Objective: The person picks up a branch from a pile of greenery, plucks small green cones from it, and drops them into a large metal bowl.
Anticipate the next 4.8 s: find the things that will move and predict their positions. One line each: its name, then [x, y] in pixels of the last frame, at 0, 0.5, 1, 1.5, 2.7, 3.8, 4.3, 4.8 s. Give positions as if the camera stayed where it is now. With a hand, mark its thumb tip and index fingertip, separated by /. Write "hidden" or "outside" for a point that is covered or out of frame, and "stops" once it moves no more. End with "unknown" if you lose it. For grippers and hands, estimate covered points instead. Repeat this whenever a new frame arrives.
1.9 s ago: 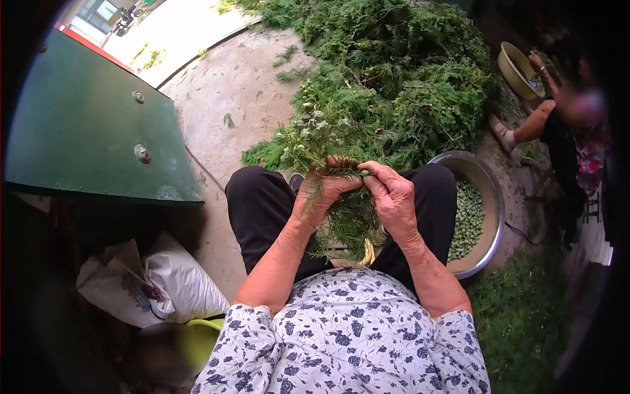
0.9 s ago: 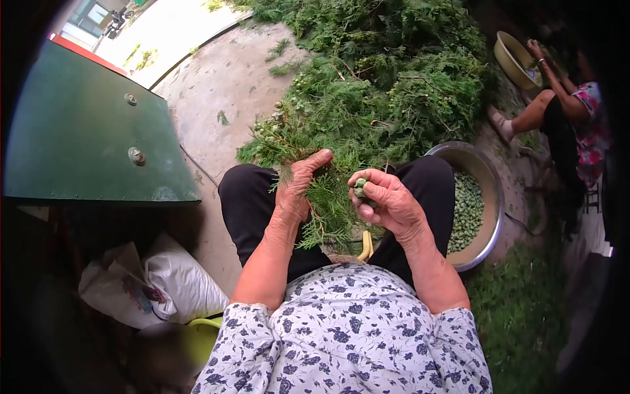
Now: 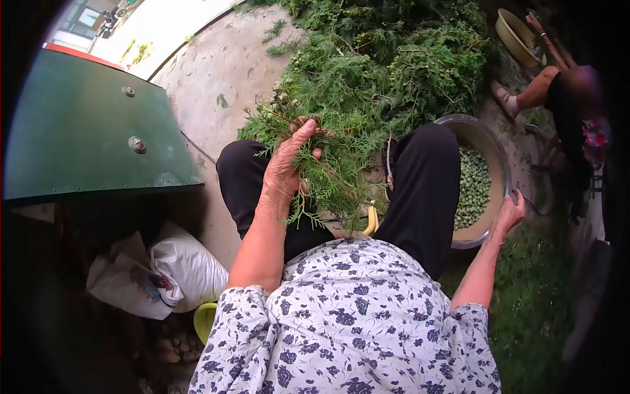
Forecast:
cypress branch with cones: [313, 153] [331, 152] [330, 152] [342, 153] [322, 158] [316, 157] [329, 154] [326, 156]
left hand: [312, 123]/[315, 123] [346, 140]/[339, 125] [334, 129]/[341, 140] [347, 140]/[345, 140] [326, 147]/[321, 145] [335, 156]/[321, 140] [340, 148]/[343, 149] [337, 150]/[332, 153]
right hand: [509, 195]/[513, 190] [383, 146]/[386, 127] [362, 173]/[358, 167] [361, 145]/[359, 145] [377, 133]/[370, 123] [367, 151]/[374, 124] [354, 129]/[360, 131] [392, 116]/[379, 127]

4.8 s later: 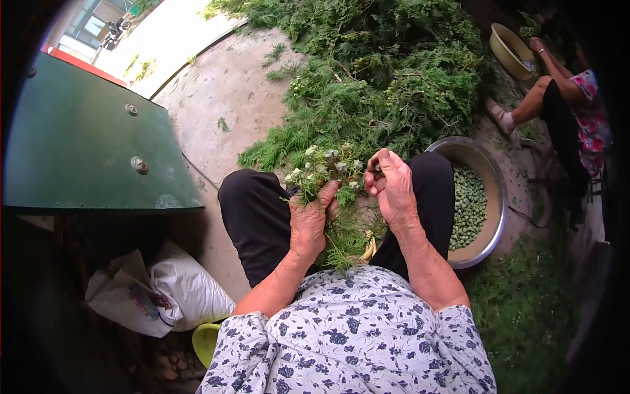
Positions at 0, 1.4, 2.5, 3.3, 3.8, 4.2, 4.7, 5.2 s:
cypress branch with cones: [325, 189] [311, 192] [333, 189] [334, 198] [334, 196] [337, 197] [345, 200] [348, 196]
left hand: [335, 183]/[331, 185] [314, 183]/[315, 187] [343, 188]/[337, 183] [350, 200]/[342, 198] [348, 203]/[341, 200] [353, 203]/[348, 201] [357, 207]/[351, 204] [360, 204]/[356, 199]
right hand: [387, 148]/[375, 159] [366, 167]/[363, 171] [471, 175]/[473, 166] [367, 179]/[376, 159] [394, 157]/[387, 153] [378, 163]/[376, 165] [388, 152]/[373, 155] [387, 158]/[383, 161]

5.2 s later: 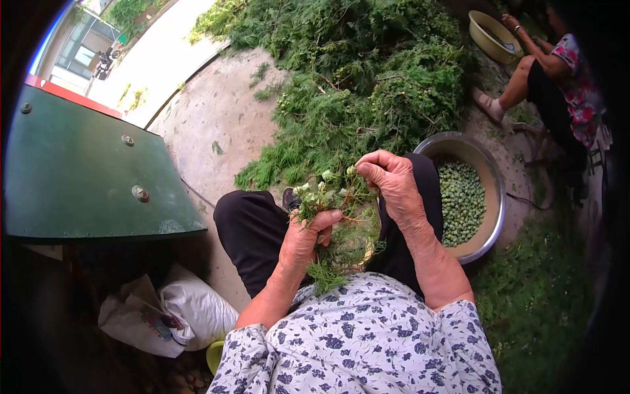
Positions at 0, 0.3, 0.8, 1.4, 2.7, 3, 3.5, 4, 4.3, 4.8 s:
cypress branch with cones: [327, 207] [324, 204] [318, 206] [319, 206] [316, 209] [319, 205] [318, 198] [312, 198] [317, 198] [333, 210]
handful of small green cones: hidden hidden [375, 168] hidden hidden hidden [370, 210] [436, 168] hidden hidden
left hand: [339, 213]/[336, 209] [338, 205]/[335, 205] [330, 215]/[324, 213] [329, 212]/[323, 212] [327, 216]/[323, 212] [334, 211]/[328, 206] [323, 199]/[321, 205] [327, 201]/[324, 198] [335, 198]/[335, 195] [333, 212]/[338, 192]
right hand: [360, 167]/[359, 169] [362, 161]/[359, 164] [378, 146]/[374, 148] [375, 149]/[372, 151] [349, 187]/[341, 180] [348, 189]/[345, 180] [363, 193]/[355, 180] [430, 169]/[431, 162] [476, 189]/[479, 180] [470, 166]/[468, 160]

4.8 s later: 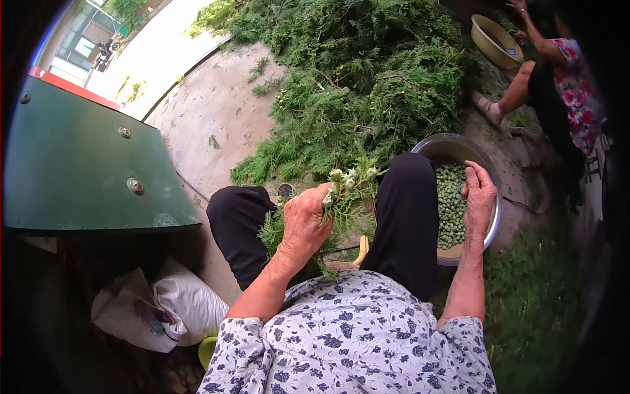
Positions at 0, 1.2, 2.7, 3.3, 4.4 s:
cypress branch with cones: [330, 207] [314, 213] [303, 215] [311, 214] [320, 213]
left hand: [329, 209]/[334, 189] [332, 207]/[335, 195] [329, 202]/[329, 186] [333, 206]/[339, 189] [347, 202]/[344, 199]
right hand: [468, 168]/[466, 162] [393, 180]/[389, 184] [347, 216]/[345, 189] [436, 176]/[426, 171] [358, 218]/[361, 211]

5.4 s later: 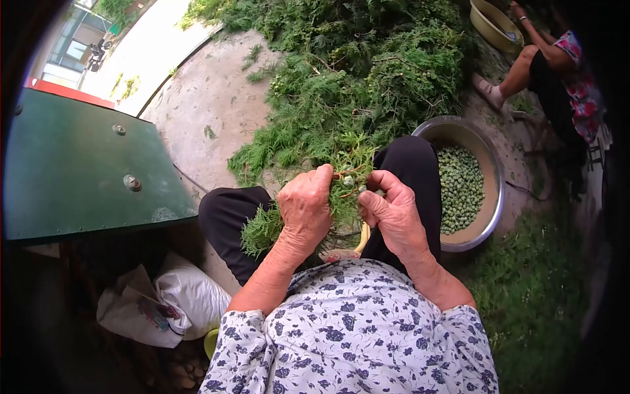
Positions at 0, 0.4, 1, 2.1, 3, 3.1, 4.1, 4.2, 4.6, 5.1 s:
cypress branch with cones: [315, 197] [305, 195] [311, 196] [309, 198] [310, 199] [313, 200] [334, 189] [334, 193] [277, 190] [247, 193]
handful of small green cones: [362, 190] [380, 188] hidden hidden hidden hidden hidden hidden hidden hidden
left hand: [327, 187]/[327, 174] [314, 180]/[313, 170] [327, 180]/[320, 175] [327, 188]/[329, 166] [333, 189]/[335, 169] [339, 190]/[340, 171] [344, 180]/[345, 169] [337, 187]/[339, 173] [268, 142]/[282, 145] [205, 146]/[216, 144]
right hand: [363, 193]/[361, 182] [374, 191]/[374, 182] [355, 211]/[362, 205] [350, 185]/[352, 176] [350, 199]/[355, 187] [355, 200]/[361, 188] [385, 191]/[386, 174] [349, 190]/[347, 172] [447, 171]/[448, 159] [409, 173]/[407, 161]

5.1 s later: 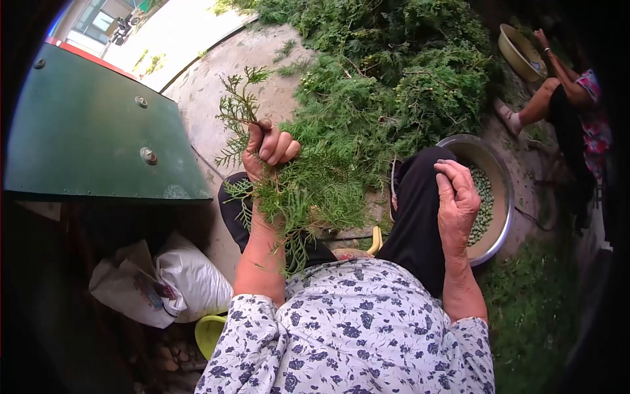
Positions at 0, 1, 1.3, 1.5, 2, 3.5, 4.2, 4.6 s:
cypress branch with cones: [285, 175] [278, 190] [310, 185] [320, 186] [328, 184] [285, 168] [294, 164] [338, 154]
left hand: [248, 123]/[263, 122] [252, 144]/[267, 143] [330, 165]/[333, 163] [338, 172]/[335, 171] [346, 171]/[345, 172] [255, 150]/[259, 145] [282, 142]/[291, 146] [262, 128]/[261, 119]
right hand: [440, 178]/[439, 167] [351, 172]/[350, 162] [364, 151]/[356, 144] [362, 153]/[355, 147] [363, 156]/[358, 145] [466, 165]/[467, 155] [329, 183]/[309, 137] [334, 137]/[328, 135]

